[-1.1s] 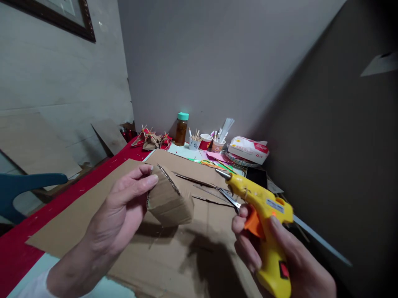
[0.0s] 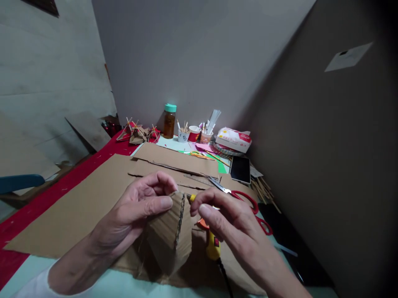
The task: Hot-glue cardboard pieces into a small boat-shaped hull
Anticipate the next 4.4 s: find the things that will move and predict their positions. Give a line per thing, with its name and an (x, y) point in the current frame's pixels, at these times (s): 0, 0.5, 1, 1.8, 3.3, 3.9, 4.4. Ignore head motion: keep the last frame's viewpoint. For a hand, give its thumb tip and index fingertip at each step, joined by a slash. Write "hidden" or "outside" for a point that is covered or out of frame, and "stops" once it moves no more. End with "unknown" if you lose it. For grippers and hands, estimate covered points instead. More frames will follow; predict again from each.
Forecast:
cardboard boat hull: (171, 232) (177, 235) (180, 238) (181, 238) (184, 250) stops
left hand: (178, 198)/(175, 191) (187, 201)/(182, 198) (188, 205)/(183, 201) (191, 202)/(187, 188) (193, 208)/(198, 205) stops
right hand: (199, 204)/(196, 219) (190, 207)/(193, 220) (194, 212)/(203, 228) (192, 208)/(200, 225) (197, 215)/(205, 226) stops

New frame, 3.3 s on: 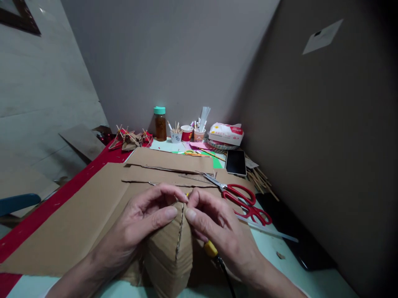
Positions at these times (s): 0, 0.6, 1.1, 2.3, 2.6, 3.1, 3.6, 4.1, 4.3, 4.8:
left hand: (179, 205)/(185, 202) (179, 205)/(185, 201) (180, 205)/(186, 202) (175, 202)/(179, 195) (175, 202)/(178, 195) (175, 202)/(178, 195) (176, 200)/(179, 194) (177, 200)/(181, 195) stops

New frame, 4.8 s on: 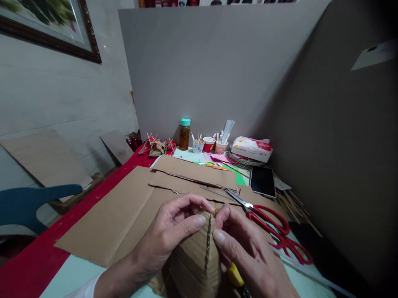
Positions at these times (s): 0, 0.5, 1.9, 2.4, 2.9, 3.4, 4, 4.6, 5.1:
cardboard boat hull: (197, 259) (197, 259) (199, 257) (200, 261) (200, 260) (200, 261) (179, 259) (194, 231) (198, 217)
left hand: (209, 215)/(213, 212) (209, 215)/(212, 213) (204, 212)/(205, 206) (205, 212)/(206, 206) (205, 213)/(206, 207) (205, 213)/(206, 207) (187, 196)/(188, 192) (186, 191)/(187, 178) (200, 207)/(193, 193)
right hand: (212, 226)/(215, 238) (212, 225)/(216, 238) (214, 230)/(216, 234) (212, 232)/(218, 241) (208, 235)/(219, 241) (209, 235)/(218, 241) (198, 231)/(200, 234) (202, 227)/(206, 232) (211, 215)/(216, 220)

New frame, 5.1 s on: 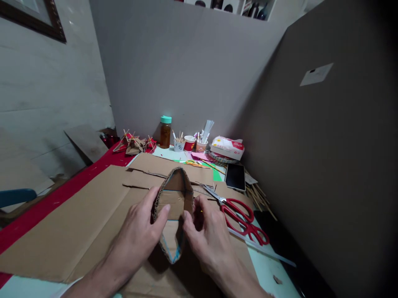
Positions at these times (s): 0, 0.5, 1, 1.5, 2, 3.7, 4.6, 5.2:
cardboard boat hull: (173, 214) (176, 221) (177, 219) (173, 213) (171, 208) (175, 202) stops
left hand: (176, 204)/(170, 191) (179, 206)/(180, 192) (181, 205)/(179, 190) (178, 204)/(180, 194) (167, 187)/(164, 187) (172, 198)/(173, 199) (173, 195)/(172, 204) (172, 196)/(172, 202)
right hand: (187, 211)/(191, 215) (183, 214)/(186, 205) (180, 212)/(182, 202) (179, 206)/(187, 210) (180, 203)/(187, 208) (182, 201)/(186, 206) stops

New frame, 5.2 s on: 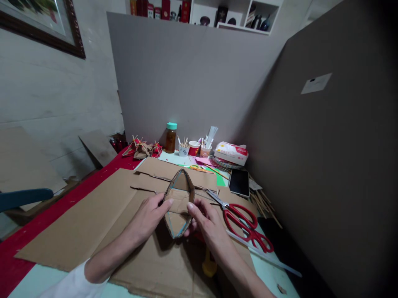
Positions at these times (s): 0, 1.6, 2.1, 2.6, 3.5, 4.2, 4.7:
cardboard boat hull: (179, 204) hidden hidden hidden (177, 214) (176, 220) (177, 220)
left hand: (176, 198)/(176, 205) (150, 163)/(147, 157) (152, 163)/(149, 158) (157, 176)/(153, 174) (173, 204)/(176, 208) (171, 206)/(172, 215) (172, 209)/(168, 221)

